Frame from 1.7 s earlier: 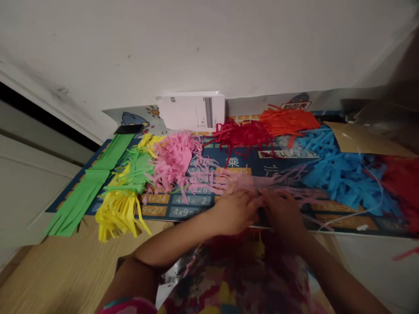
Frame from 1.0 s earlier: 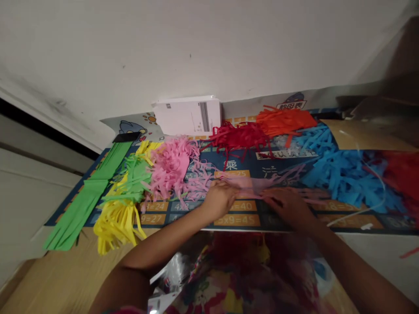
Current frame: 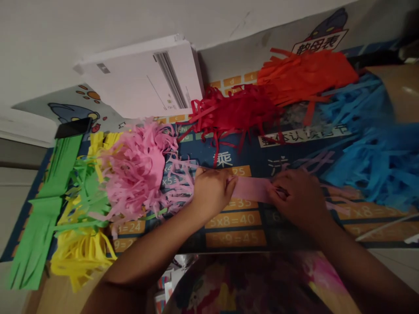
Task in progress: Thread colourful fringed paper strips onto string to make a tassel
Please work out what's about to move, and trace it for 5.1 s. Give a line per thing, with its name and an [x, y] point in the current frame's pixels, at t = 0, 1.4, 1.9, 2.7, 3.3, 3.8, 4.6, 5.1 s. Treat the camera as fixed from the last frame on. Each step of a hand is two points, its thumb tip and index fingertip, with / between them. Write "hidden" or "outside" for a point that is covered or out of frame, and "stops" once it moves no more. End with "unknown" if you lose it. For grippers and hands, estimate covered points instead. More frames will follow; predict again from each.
pink fringed paper strip: [252, 189] [248, 185] [249, 182] [255, 182] [243, 184] [247, 183] [248, 183] [248, 187]
left hand: [236, 178]/[229, 182] [227, 188]/[235, 183] [230, 177]/[225, 186] [233, 179]/[237, 176] [236, 182]/[234, 181] [227, 189]/[228, 189] [229, 184]/[224, 185] [244, 191]/[236, 185]
right hand: [271, 185]/[273, 190] [265, 194]/[260, 189] [265, 179]/[267, 183] [277, 170]/[281, 170] [258, 185]/[254, 185] [265, 182]/[266, 181] [266, 179]/[269, 179] [258, 182]/[262, 184]

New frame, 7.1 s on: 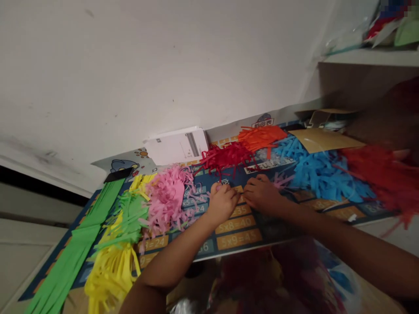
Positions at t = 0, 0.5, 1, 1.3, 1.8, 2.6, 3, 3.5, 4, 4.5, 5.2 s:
pink fringed paper strip: [241, 194] [265, 245] [268, 255] [253, 259] [242, 242] [239, 254] [240, 253] [244, 259] [245, 253] [246, 251] [254, 244]
right hand: [244, 196]/[245, 201] [246, 229]/[252, 231] [255, 229]/[260, 232] [257, 222]/[262, 220] [271, 170]/[271, 171] [273, 169]/[274, 170] [258, 210]/[258, 208] [258, 221]/[260, 218] [259, 224]/[260, 223] [259, 223]/[261, 218] [265, 224]/[265, 222]

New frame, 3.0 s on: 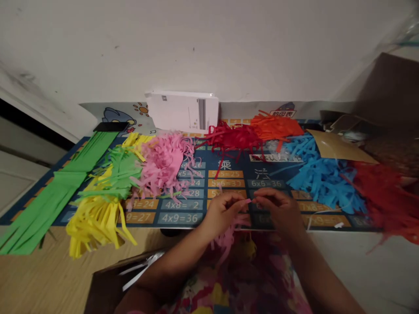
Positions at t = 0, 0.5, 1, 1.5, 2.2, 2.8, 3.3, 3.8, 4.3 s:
pink fringed paper strip: [230, 229] [232, 234] [235, 230] [236, 228] [247, 224] [245, 235] [236, 223] [230, 225] [232, 223]
thin white string: [314, 214] [314, 214] [314, 214] [314, 214] [314, 214] [315, 209] [296, 195] [283, 193] [283, 193]
left hand: [250, 199]/[247, 204] [251, 205]/[252, 206] [255, 209]/[252, 205] [252, 210]/[251, 207] [258, 210]/[260, 209] [267, 219]/[268, 219] [245, 197]/[237, 196] [237, 199]/[230, 196] [239, 198]/[231, 196]
right hand: [258, 195]/[258, 194] [255, 205]/[257, 203] [255, 208]/[256, 207] [256, 207]/[258, 203] [261, 209]/[262, 208] [336, 133]/[337, 144] [262, 194]/[261, 200] [248, 204]/[247, 210] [250, 201]/[249, 208]

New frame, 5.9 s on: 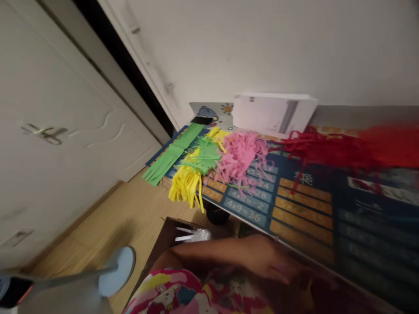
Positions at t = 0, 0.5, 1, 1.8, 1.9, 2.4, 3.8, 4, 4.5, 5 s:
green fringed paper bunch: [207, 154] [210, 161] [187, 141] [170, 153] stops
yellow fringed paper strip: hidden hidden hidden hidden hidden [203, 164] [205, 163] [206, 162] [204, 159] [171, 133]
left hand: [287, 281]/[300, 286] [209, 154]/[220, 154] [171, 131]/[174, 129] [197, 155]/[201, 154] [205, 161]/[207, 163] [203, 161]/[205, 162] [210, 161]/[205, 160] [209, 161]/[207, 161] [205, 156]/[201, 149] [157, 111]/[157, 112]

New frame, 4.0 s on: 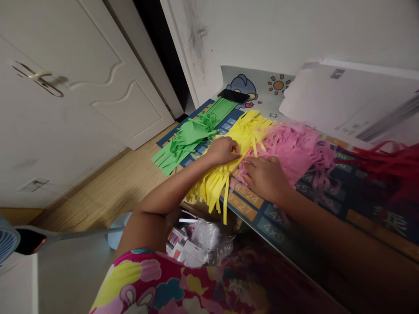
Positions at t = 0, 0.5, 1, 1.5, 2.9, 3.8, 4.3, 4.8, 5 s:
yellow fringed paper strip: [234, 155] [233, 151] [198, 107] [288, 56] outside [407, 260] [405, 261] outside outside
left hand: [239, 155]/[236, 153] [236, 147]/[231, 135] [183, 62]/[181, 66] outside outside [382, 236]/[370, 234] [381, 234]/[363, 228] [405, 246]/[400, 242] [394, 261]/[383, 251]
right hand: [243, 174]/[244, 165] [230, 182]/[235, 166] [228, 180]/[232, 166] [244, 181]/[246, 166] outside outside outside outside outside

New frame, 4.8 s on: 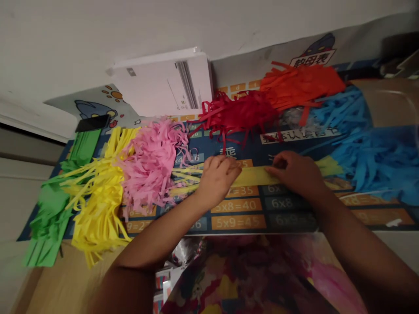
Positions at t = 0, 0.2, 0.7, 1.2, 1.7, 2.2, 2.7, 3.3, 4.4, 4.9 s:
yellow fringed paper strip: [252, 176] [254, 177] [247, 173] [245, 172] [244, 173] [247, 173] [240, 170] [243, 169] [240, 165] [242, 168]
left hand: [234, 173]/[236, 171] [236, 187]/[234, 183] [226, 181]/[231, 179] [229, 172]/[227, 177] [229, 171]/[223, 175] [231, 176]/[233, 177] [228, 176]/[230, 173] [226, 170]/[222, 173] [234, 168]/[231, 169] [225, 168]/[225, 169]
right hand: [267, 166]/[273, 166] [271, 175]/[265, 168] [272, 177]/[263, 173] [261, 169]/[260, 175] [260, 168]/[264, 172] [262, 166]/[261, 169] [252, 174]/[253, 171] [259, 165]/[261, 168] [247, 167]/[247, 169] [258, 163]/[259, 165]

